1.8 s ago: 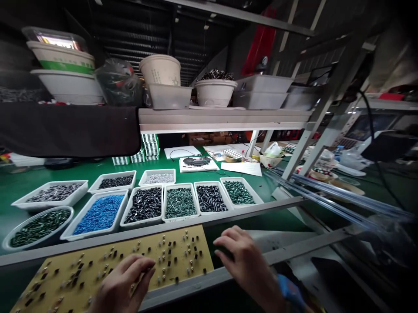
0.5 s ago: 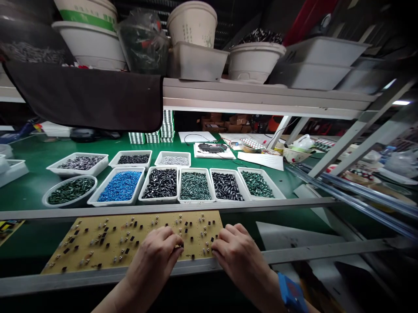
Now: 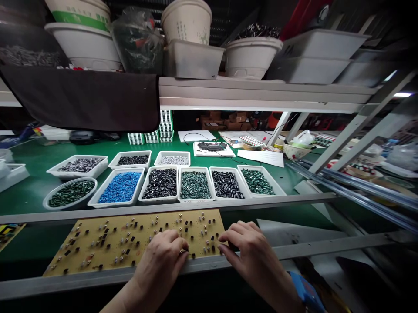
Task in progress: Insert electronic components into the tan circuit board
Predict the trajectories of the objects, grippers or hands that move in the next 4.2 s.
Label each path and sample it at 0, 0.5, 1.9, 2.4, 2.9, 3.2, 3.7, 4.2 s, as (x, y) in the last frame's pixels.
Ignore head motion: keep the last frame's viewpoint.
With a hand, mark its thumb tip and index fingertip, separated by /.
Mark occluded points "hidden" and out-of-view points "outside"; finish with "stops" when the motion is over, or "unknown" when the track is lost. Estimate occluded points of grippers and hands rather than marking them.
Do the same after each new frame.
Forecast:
right hand: (222, 243)/(221, 247) (216, 238)/(215, 239) (221, 230)/(220, 234) (212, 220)/(209, 223) (209, 215)/(208, 221) (209, 217)/(205, 219) (188, 222)/(187, 224) (185, 218)/(187, 224)

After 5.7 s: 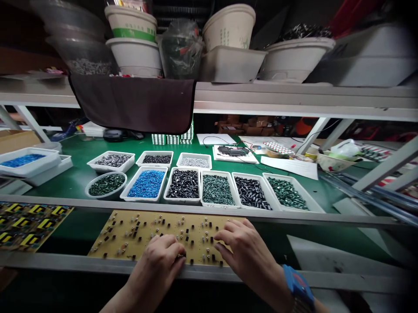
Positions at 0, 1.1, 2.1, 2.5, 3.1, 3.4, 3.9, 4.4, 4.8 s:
left hand: (178, 255)/(182, 260) (150, 248)/(157, 250) (151, 247)/(157, 255) (149, 250)/(154, 257) (150, 252)/(154, 259) (151, 252)/(152, 264) (133, 261)/(145, 252) (83, 255)/(94, 246) (97, 254)/(107, 248)
right hand: (217, 243)/(216, 246) (192, 224)/(190, 229) (189, 237)/(187, 242) (190, 237)/(187, 238) (182, 238)/(182, 241) (169, 237)/(168, 238) (162, 235)/(160, 239) (164, 243)/(156, 247) (185, 232)/(177, 236)

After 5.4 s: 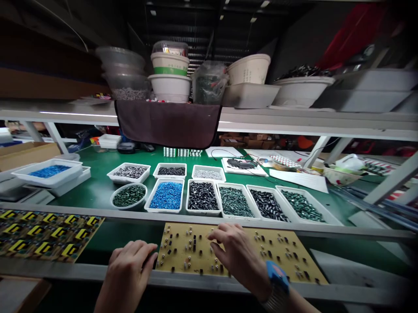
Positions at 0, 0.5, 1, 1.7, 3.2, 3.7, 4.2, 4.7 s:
left hand: (156, 254)/(158, 251) (162, 251)/(168, 251) (164, 250)/(171, 256) (163, 256)/(168, 264) (160, 261)/(165, 266) (163, 263)/(168, 269) (154, 271)/(168, 266) (150, 272)/(165, 268)
right hand: (216, 243)/(209, 244) (197, 231)/(197, 237) (198, 234)/(196, 238) (196, 231)/(196, 234) (199, 265)/(199, 269) (195, 255)/(195, 256) (172, 235)/(172, 240) (172, 231)/(173, 234)

